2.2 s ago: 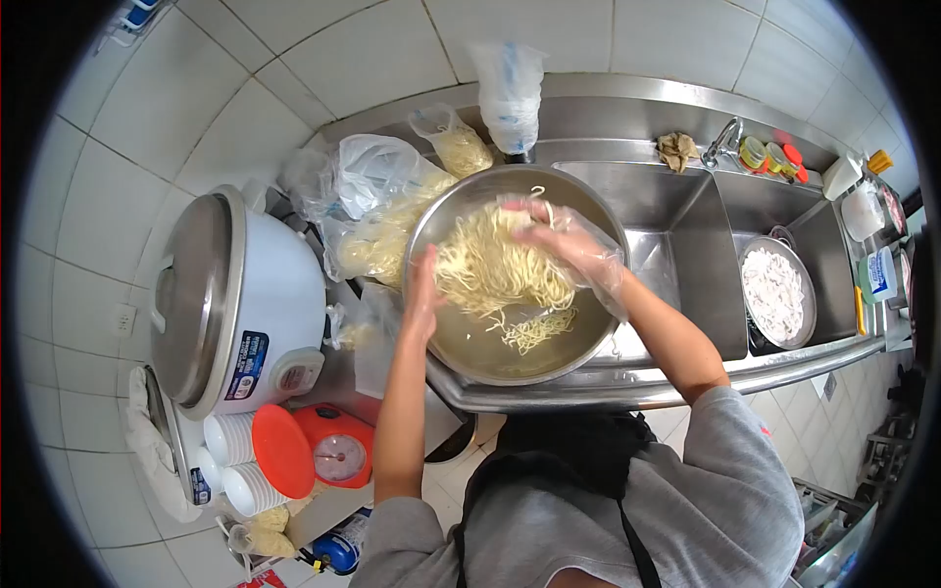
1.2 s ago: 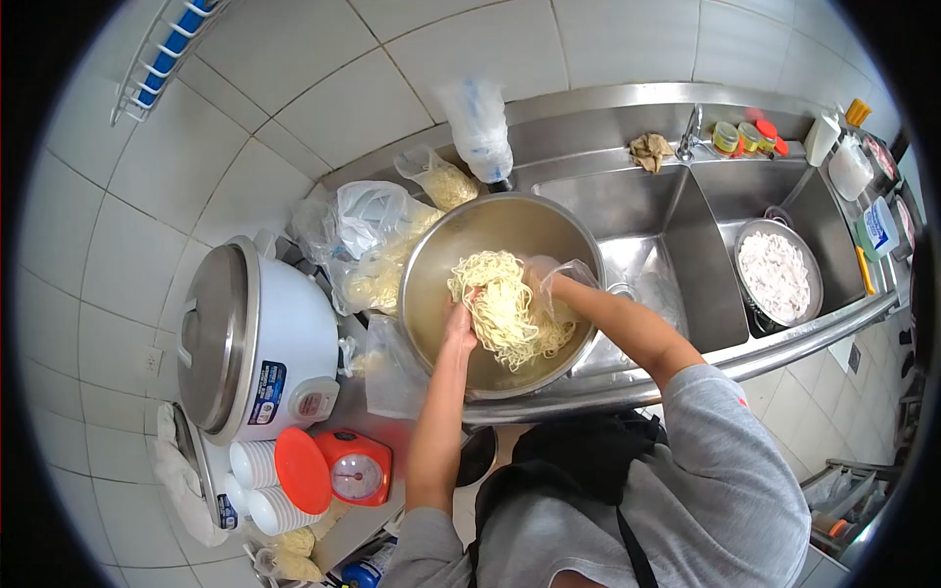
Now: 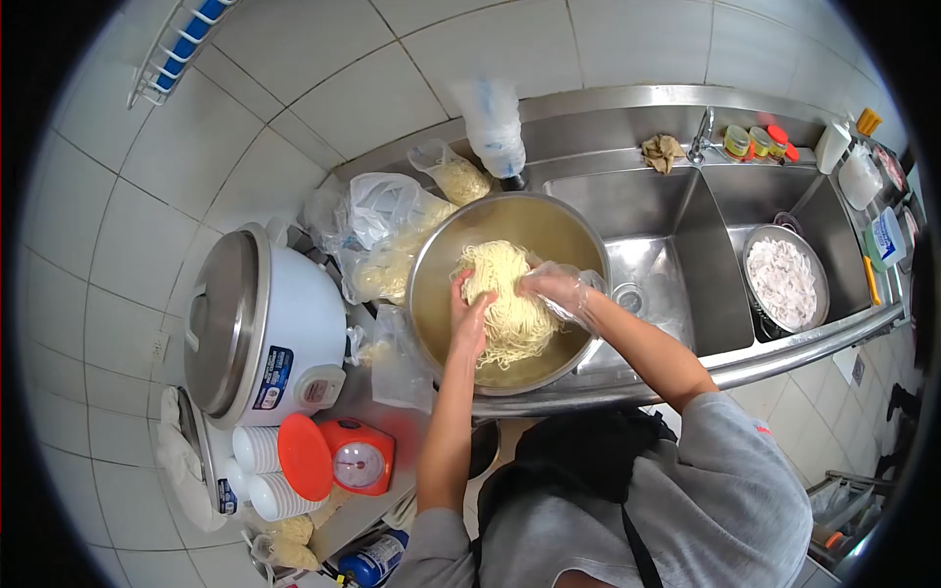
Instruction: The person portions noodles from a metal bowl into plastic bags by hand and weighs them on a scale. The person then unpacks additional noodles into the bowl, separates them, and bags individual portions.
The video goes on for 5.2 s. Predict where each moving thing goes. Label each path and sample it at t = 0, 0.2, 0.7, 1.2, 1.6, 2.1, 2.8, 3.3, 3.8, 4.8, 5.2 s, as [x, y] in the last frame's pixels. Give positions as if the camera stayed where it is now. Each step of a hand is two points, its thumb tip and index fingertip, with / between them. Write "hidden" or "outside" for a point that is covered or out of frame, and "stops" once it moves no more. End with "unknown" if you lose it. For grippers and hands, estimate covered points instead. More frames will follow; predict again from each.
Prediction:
pile of yellow noodles: [507, 301] [503, 301] [495, 305] [496, 305] [490, 306] [488, 306] [489, 308] [493, 307] [496, 306] [503, 307] [488, 293]
left hand: [493, 289]/[469, 269] [494, 304]/[472, 284] [478, 303]/[459, 290] [488, 301]/[477, 287] [475, 312]/[475, 299] [473, 320]/[459, 304] [476, 309]/[475, 305] [483, 316]/[486, 307] [504, 302]/[507, 298] [497, 315]/[470, 279] [442, 272]/[444, 258]
right hand: [516, 288]/[508, 267] [504, 288]/[518, 260] [498, 299]/[499, 270] [495, 290]/[499, 272] [488, 313]/[485, 293] [482, 316]/[484, 295] [489, 306]/[489, 294] [497, 301]/[500, 284] [519, 307]/[517, 296] [501, 284]/[507, 280] [470, 230]/[483, 236]

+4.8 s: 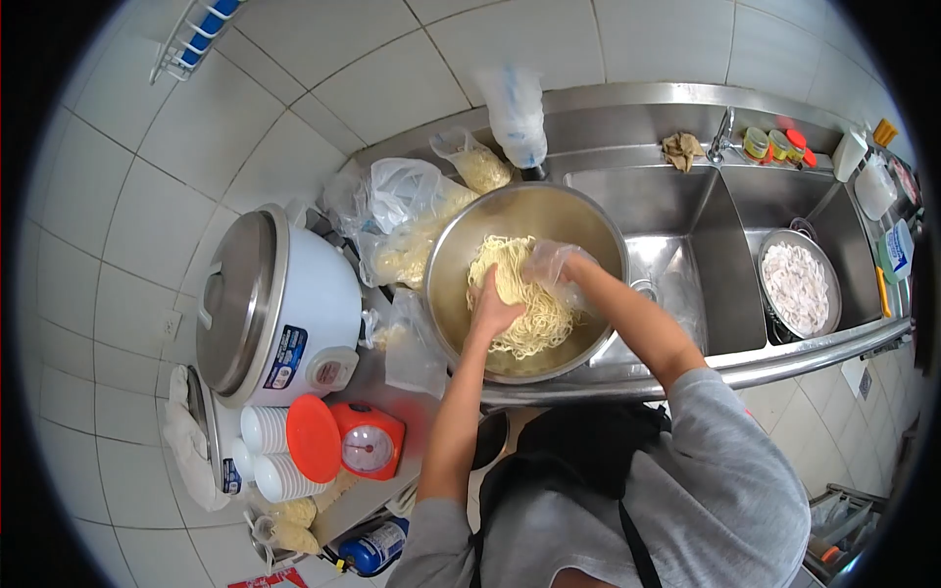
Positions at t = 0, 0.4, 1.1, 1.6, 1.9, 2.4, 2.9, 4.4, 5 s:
pile of yellow noodles: [520, 295] [509, 278] [523, 297] stops
left hand: [515, 303]/[488, 266] [463, 255]/[465, 242] [519, 286]/[510, 276] [522, 297]/[521, 293] [517, 300]/[521, 295] [518, 298]/[516, 297] [519, 299]/[514, 297] [505, 291]/[504, 282] [503, 298]/[508, 299]
right hand: [519, 272]/[526, 268] [493, 214]/[506, 222] [523, 284]/[522, 260] [528, 286]/[525, 260] [525, 300]/[528, 270] [526, 293]/[526, 271] [531, 285]/[534, 269] [512, 301]/[526, 290] [515, 304]/[526, 286]

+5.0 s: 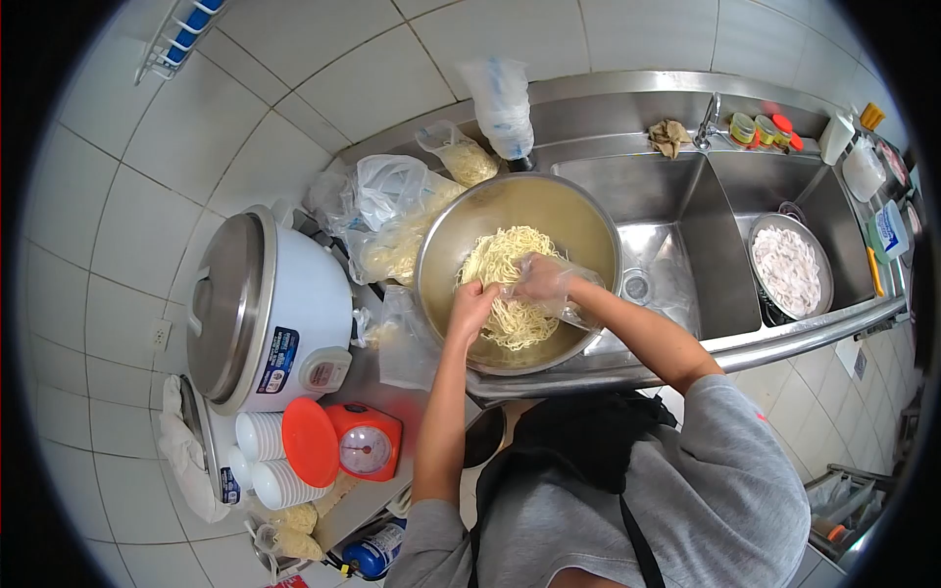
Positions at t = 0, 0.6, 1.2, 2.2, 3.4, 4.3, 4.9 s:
left hand: [495, 289]/[501, 290] [487, 274]/[484, 263] [478, 275]/[477, 263] [483, 293]/[484, 275] [492, 292]/[489, 272] [473, 289]/[472, 276] [498, 308]/[478, 271]
right hand: [509, 295]/[518, 276] [512, 298]/[523, 287] [503, 294]/[505, 270] [511, 275]/[513, 259] [506, 277]/[512, 246] [530, 261]/[533, 235] [518, 265]/[521, 242]

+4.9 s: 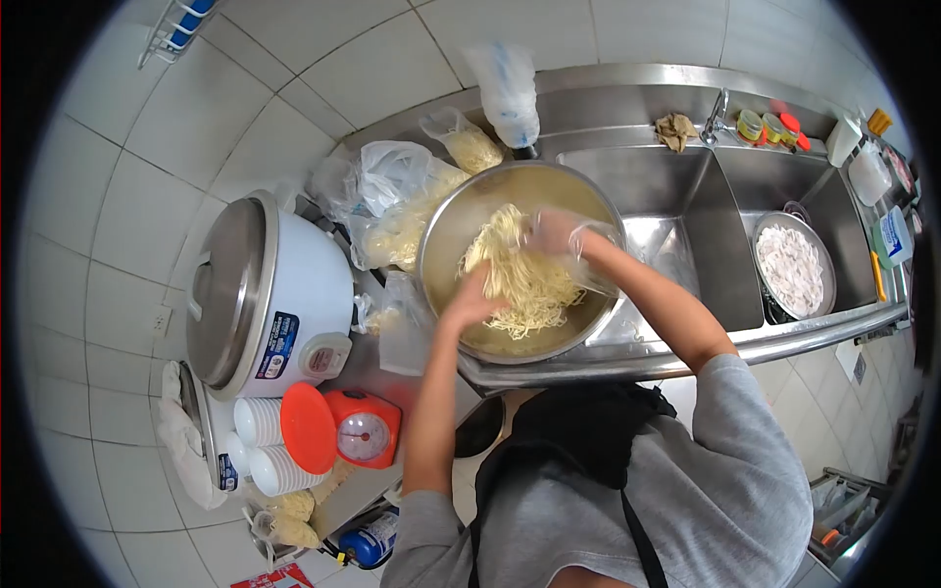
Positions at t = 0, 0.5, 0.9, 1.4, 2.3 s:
left hand: [501, 295]/[481, 258] [478, 235]/[469, 228] [483, 253]/[487, 248] [486, 256]/[488, 245] [500, 274]/[487, 258]
right hand: [522, 252]/[525, 230] [489, 221]/[498, 211] [507, 251]/[514, 242] [501, 248]/[503, 256] [506, 270]/[504, 245]

